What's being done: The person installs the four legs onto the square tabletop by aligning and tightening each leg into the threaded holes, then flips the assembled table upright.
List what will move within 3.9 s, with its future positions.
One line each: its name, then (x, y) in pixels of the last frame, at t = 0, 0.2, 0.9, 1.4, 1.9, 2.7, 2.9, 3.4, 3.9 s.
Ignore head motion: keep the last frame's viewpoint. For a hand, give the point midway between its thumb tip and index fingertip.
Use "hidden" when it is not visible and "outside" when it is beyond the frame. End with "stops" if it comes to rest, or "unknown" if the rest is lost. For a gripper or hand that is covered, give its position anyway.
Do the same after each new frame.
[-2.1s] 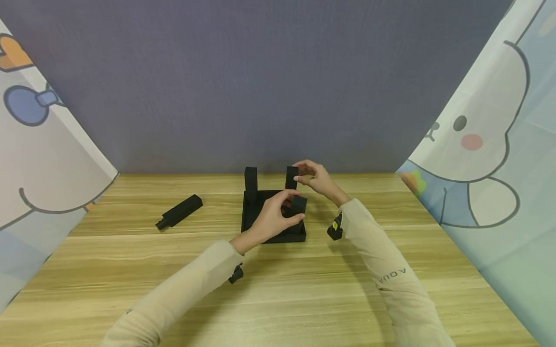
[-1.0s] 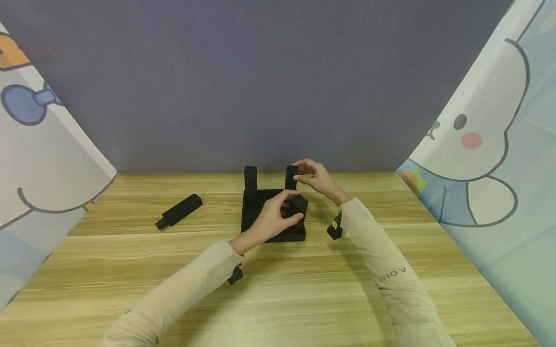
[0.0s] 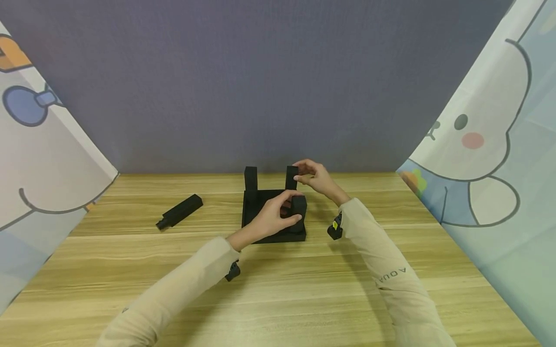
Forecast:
left hand: (302, 207) (301, 206) (301, 206) (301, 206) (301, 206) (301, 206) (298, 204) (280, 205) (256, 208)

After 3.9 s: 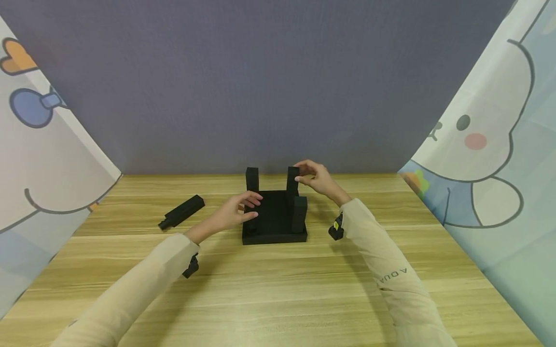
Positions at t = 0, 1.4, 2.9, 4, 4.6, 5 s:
black square table leg: (183, 211) (183, 211) (194, 206) (187, 212) (188, 210) (190, 207)
left hand: (257, 209) (208, 199) (194, 202) (194, 201) (192, 197) (190, 194)

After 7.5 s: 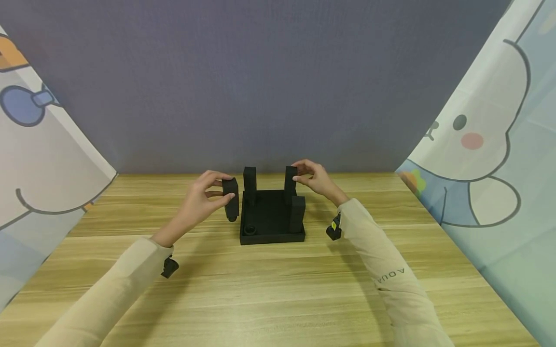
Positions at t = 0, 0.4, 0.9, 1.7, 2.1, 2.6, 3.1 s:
black square table leg: (231, 200) (241, 204) (249, 210) (251, 214) stops
left hand: (228, 189) (238, 194) (247, 200) (250, 207) (251, 208) (252, 208) (257, 207)

